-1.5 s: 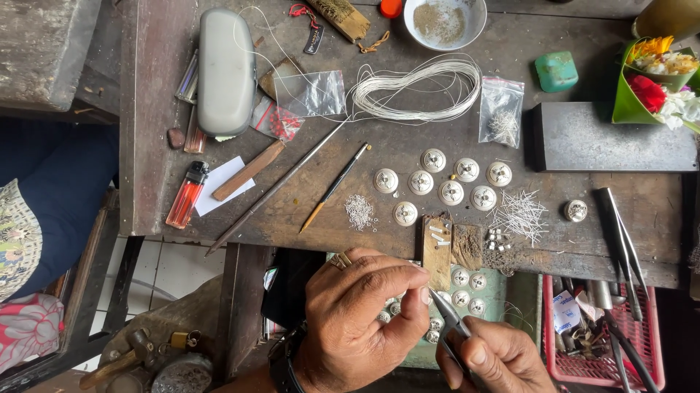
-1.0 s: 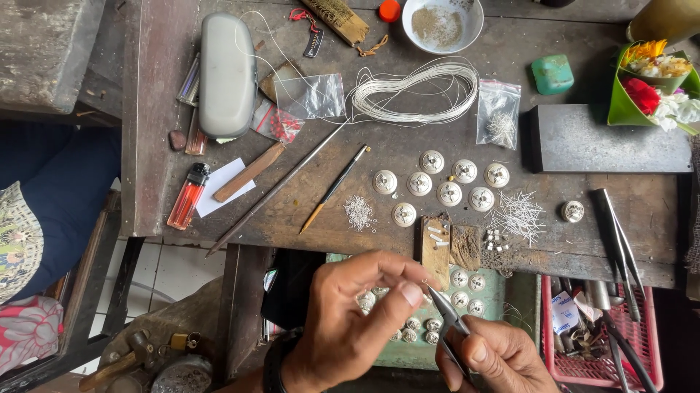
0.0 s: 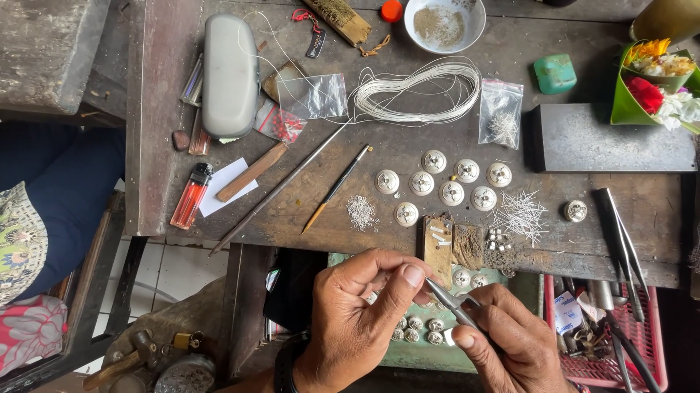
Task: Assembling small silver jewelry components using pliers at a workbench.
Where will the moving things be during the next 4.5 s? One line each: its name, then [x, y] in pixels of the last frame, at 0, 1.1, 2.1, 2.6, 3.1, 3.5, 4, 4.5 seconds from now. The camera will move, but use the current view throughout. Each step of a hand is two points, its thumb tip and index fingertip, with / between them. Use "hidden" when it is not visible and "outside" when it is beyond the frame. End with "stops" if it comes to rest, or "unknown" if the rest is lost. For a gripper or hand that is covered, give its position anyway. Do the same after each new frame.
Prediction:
steel needle-nose pliers: [462, 312] [460, 310] [467, 308] [467, 308] [467, 308] [466, 311] [476, 318] [475, 319]
left hand: [416, 268]/[430, 280] [415, 266]/[432, 278] [425, 277]/[429, 282] [422, 275]/[427, 278] [424, 279]/[429, 279] [425, 276]/[426, 278] [439, 284]/[443, 275] [441, 286]/[445, 277]
right hand: [458, 335]/[465, 336] [459, 333]/[469, 335] [468, 331]/[469, 328] [468, 331]/[466, 327] [467, 333]/[460, 323] [467, 335]/[469, 332] [480, 341]/[482, 347] [480, 343]/[488, 351]

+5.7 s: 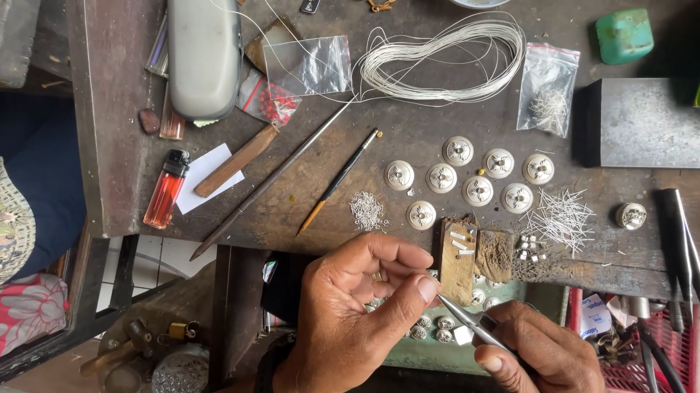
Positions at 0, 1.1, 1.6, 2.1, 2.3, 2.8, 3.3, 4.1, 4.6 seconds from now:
left hand: [431, 281]/[425, 268] [434, 281]/[425, 272] [436, 282]/[427, 273] [435, 280]/[427, 271] [434, 282]/[426, 273] [432, 282]/[425, 270] [434, 284]/[406, 281] [433, 288]/[402, 277] [431, 289]/[388, 274]
right hand: [480, 352]/[484, 353] [483, 352]/[488, 348] [482, 354]/[481, 337] [485, 356]/[480, 340] [484, 356]/[485, 346] [487, 355]/[482, 343] [487, 357]/[482, 345] [486, 356]/[487, 343] [481, 357]/[479, 341]

